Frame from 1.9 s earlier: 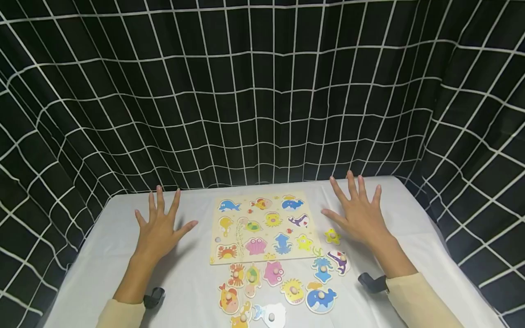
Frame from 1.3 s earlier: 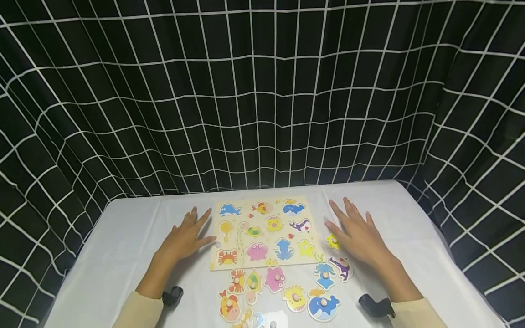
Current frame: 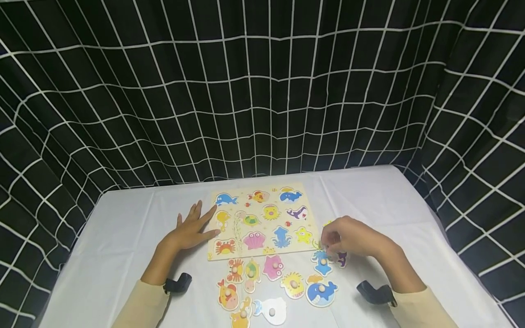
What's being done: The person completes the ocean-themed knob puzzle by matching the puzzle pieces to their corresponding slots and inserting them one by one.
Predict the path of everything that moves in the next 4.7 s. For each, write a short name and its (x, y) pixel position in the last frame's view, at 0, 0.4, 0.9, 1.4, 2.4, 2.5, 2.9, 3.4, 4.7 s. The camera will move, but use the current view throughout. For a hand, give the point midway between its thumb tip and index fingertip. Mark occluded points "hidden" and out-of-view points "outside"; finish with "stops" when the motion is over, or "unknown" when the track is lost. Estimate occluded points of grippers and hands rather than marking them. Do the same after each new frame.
blue squid puzzle piece: (322, 262) (322, 263) (322, 263) (316, 252) (292, 240) (287, 238) (282, 237) stops
right hand: (330, 241) (330, 255) (329, 255) (323, 246) (300, 232) (295, 229) (291, 228) (289, 230) (304, 219)

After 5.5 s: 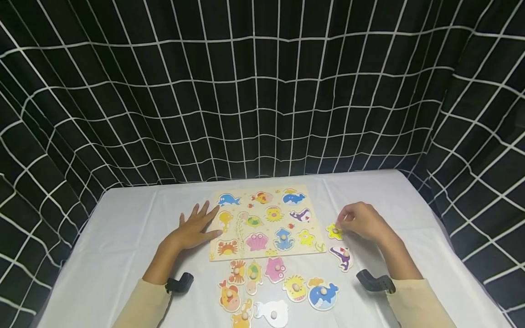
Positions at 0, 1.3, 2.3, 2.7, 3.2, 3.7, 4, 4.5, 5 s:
yellow starfish puzzle piece: (336, 232) (331, 229) (307, 238) stops
right hand: (342, 220) (338, 223) (315, 231) (313, 231) (313, 232) (323, 225) (338, 232) (347, 246) (348, 246)

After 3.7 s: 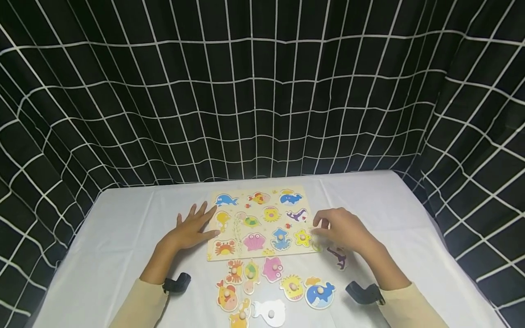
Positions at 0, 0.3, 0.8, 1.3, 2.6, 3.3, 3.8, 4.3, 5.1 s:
purple whale puzzle piece: (338, 257) (338, 257) (338, 257) (338, 256) (317, 224) (304, 214) (299, 214) stops
right hand: (320, 224) (334, 232) (344, 245) (344, 246) (327, 222) (316, 212) (309, 210) (306, 211) (306, 214)

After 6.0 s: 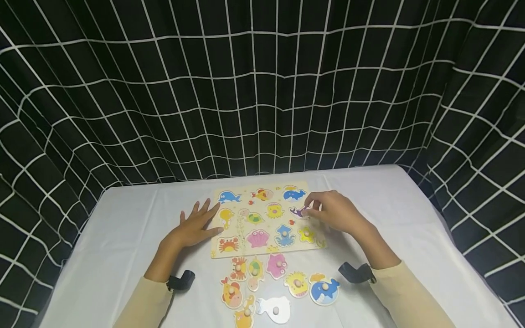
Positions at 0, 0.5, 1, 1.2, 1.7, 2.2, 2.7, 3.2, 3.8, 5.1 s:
blue whale puzzle piece: (324, 289) (324, 289) (324, 289) (324, 290) (324, 289) (324, 288) (317, 266) (308, 240) (303, 213) (293, 194)
right hand: (312, 206) (322, 236) (331, 273) (330, 278) (329, 278) (329, 275) (324, 256) (317, 233) (312, 208) (302, 189)

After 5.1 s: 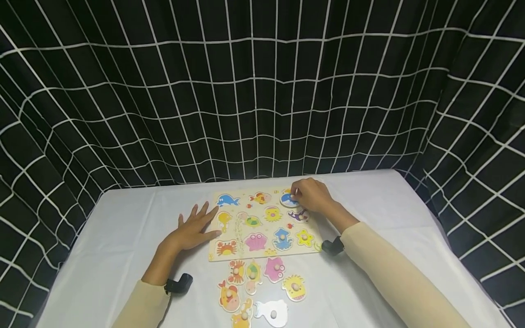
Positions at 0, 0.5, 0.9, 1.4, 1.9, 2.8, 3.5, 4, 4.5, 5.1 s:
yellow pufferfish puzzle piece: (294, 288) (294, 288) (294, 288) (294, 288) (294, 288) (294, 288) (294, 288) (296, 288) (303, 274) (302, 275)
right hand: (300, 193) (299, 193) (300, 193) (299, 193) (301, 191) (300, 234) (301, 272) (308, 278) (310, 265) (310, 266)

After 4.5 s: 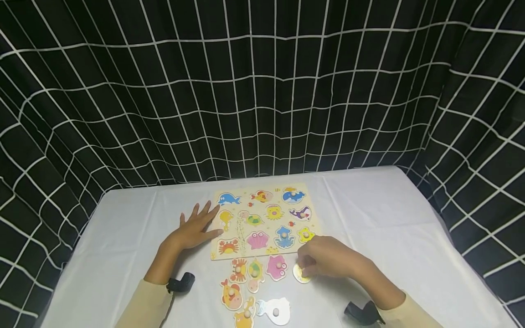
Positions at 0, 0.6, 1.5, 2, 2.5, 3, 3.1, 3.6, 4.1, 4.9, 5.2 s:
yellow pufferfish puzzle piece: (304, 272) (304, 273) (300, 269) (293, 241) (283, 220) (278, 212) stops
right hand: (311, 263) (311, 264) (306, 259) (301, 233) (291, 214) (284, 206) stops

